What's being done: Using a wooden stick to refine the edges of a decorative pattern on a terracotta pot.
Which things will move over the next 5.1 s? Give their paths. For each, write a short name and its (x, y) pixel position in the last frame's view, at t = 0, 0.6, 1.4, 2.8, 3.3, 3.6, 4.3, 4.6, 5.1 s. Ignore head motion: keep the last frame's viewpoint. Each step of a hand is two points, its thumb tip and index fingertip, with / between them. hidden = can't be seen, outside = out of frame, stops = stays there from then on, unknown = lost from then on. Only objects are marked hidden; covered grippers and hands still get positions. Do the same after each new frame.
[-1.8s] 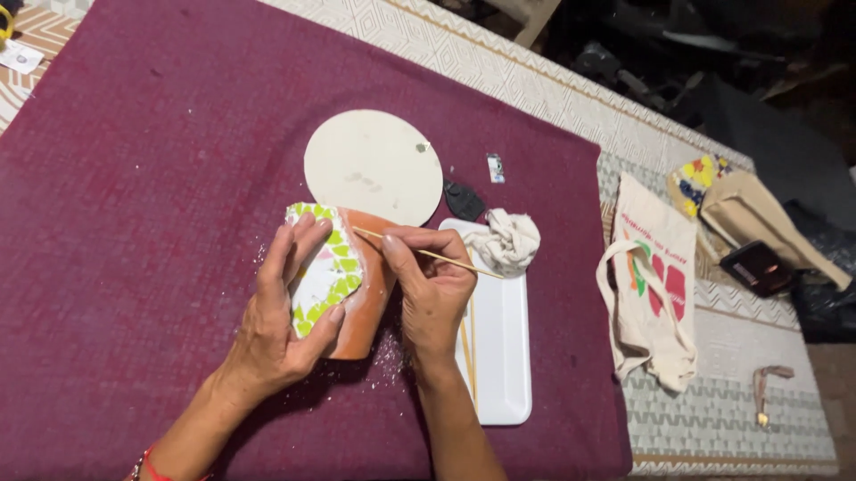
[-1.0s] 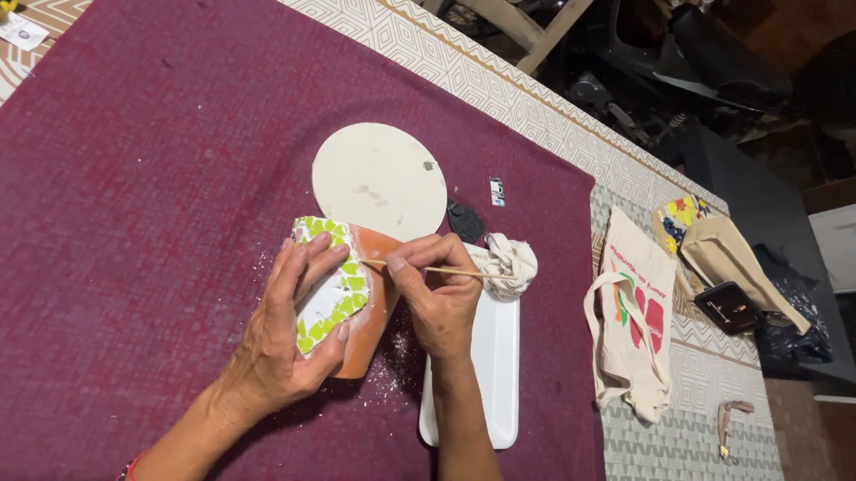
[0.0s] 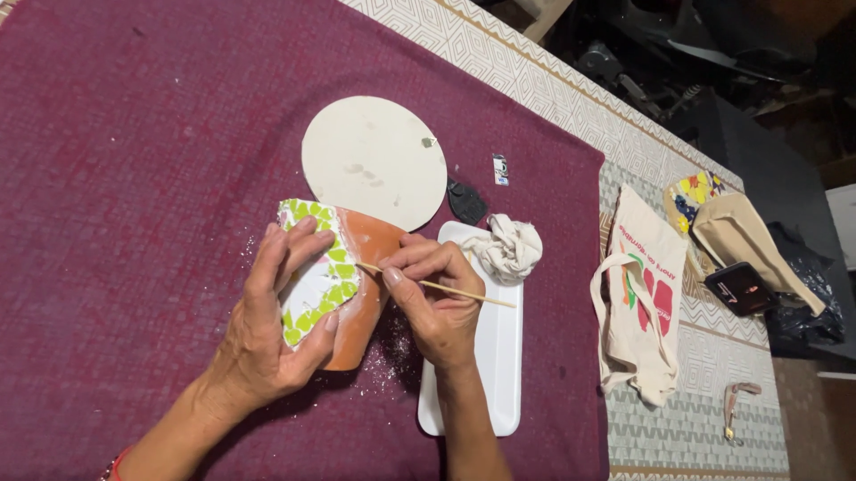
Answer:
thin wooden stick: (436, 286) (423, 325) (441, 301) (442, 306) (431, 308) (437, 308) (405, 332) (403, 334) (408, 342)
left hand: (334, 313)/(279, 234) (331, 310)/(280, 229) (334, 312)/(283, 234) (335, 313)/(294, 238) (335, 311)/(298, 243) (335, 312)/(304, 242) stops
right hand: (390, 270)/(407, 278) (388, 296)/(401, 308) (406, 278)/(422, 287) (393, 281)/(415, 298) (384, 278)/(406, 297) (392, 280)/(414, 296) (366, 288)/(383, 307) (366, 286)/(382, 311) (373, 291)/(387, 318)

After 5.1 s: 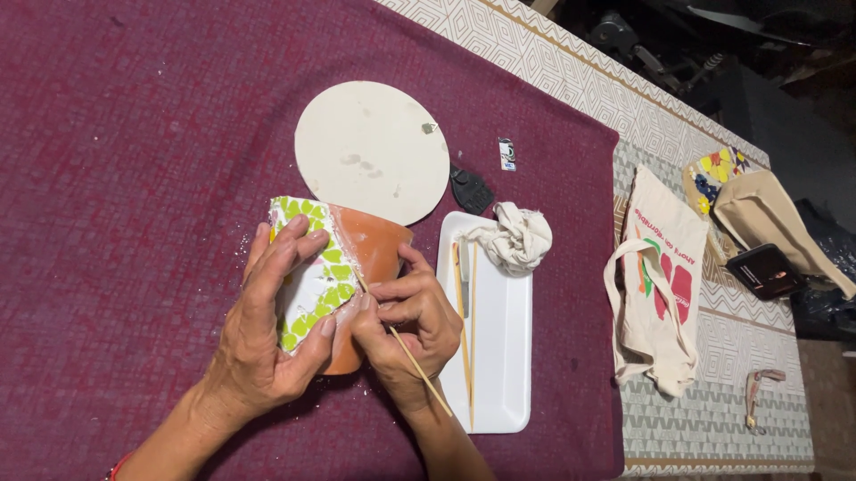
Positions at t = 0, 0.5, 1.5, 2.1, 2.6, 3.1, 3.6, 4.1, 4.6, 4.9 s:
thin wooden stick: (405, 347) (411, 349) (394, 346) (391, 336) (406, 336) (414, 334) (417, 343) (429, 345) (425, 321) (428, 324)
right hand: (367, 293)/(382, 322) (372, 302)/(385, 328) (359, 294)/(371, 321) (361, 286)/(368, 312) (373, 291)/(383, 314) (379, 292)/(389, 311) (368, 300)/(389, 325) (380, 307)/(396, 331) (384, 293)/(404, 309) (385, 296)/(408, 312)

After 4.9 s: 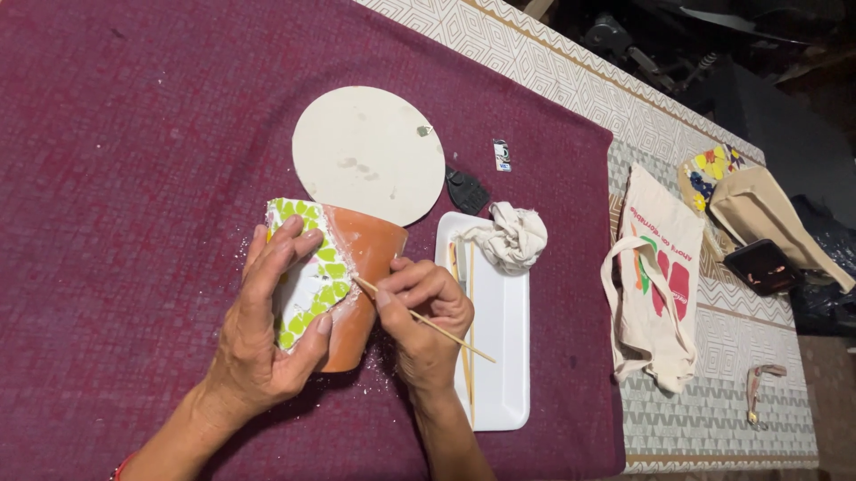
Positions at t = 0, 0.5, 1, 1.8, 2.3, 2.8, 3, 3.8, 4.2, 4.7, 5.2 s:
thin wooden stick: (424, 319) (424, 330) (422, 309) (423, 318) (414, 305) (415, 311) (426, 320) (427, 306) (429, 270) (425, 236) (426, 237)
left hand: (325, 313)/(285, 246) (327, 312)/(287, 247) (328, 315)/(289, 249) (330, 313)/(289, 245) (339, 316)/(285, 247) stops
right hand: (381, 292)/(403, 308) (377, 297)/(396, 319) (373, 287)/(396, 301) (372, 303)/(399, 316) (371, 291)/(396, 301) (368, 294)/(393, 306) (369, 295)/(393, 309) (373, 288)/(396, 303) (375, 245)/(394, 256) (375, 222)/(396, 231) (374, 226)/(401, 235)

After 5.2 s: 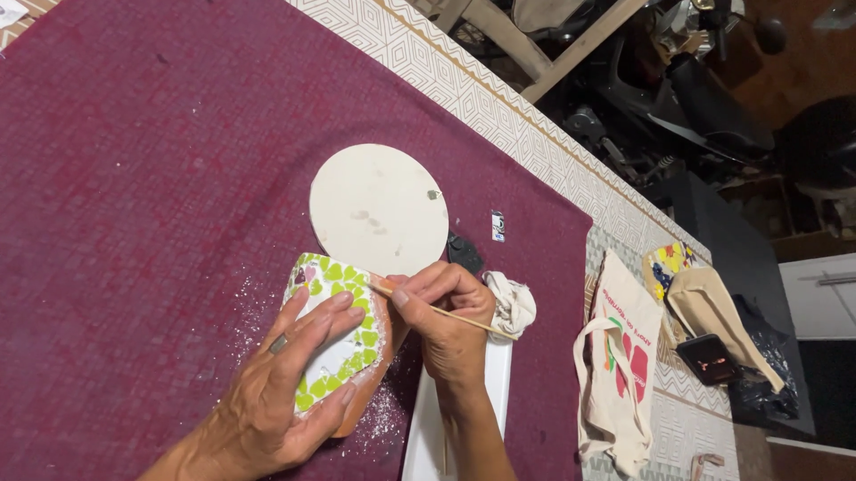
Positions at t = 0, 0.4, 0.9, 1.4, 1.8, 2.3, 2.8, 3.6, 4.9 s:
thin wooden stick: (443, 311) (445, 313) (444, 312) (446, 317) (448, 313) (450, 317) (452, 318) (457, 330) (454, 322)
right hand: (394, 293)/(420, 305) (399, 291)/(420, 305) (400, 292)/(423, 306) (400, 299)/(421, 311) (405, 294)/(431, 309) (404, 295)/(425, 311) (406, 294)/(429, 311) (404, 305)/(429, 326) (411, 312)/(437, 324)

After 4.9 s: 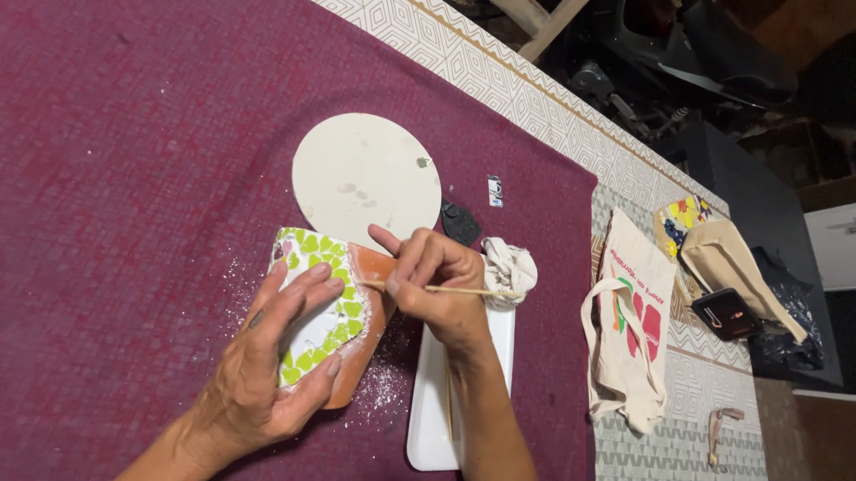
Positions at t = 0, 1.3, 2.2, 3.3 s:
thin wooden stick: (436, 289) (444, 344) (436, 350) (432, 339)
right hand: (390, 281)/(418, 291) (394, 319)/(422, 336) (391, 327)/(419, 347) (391, 322)/(417, 334)

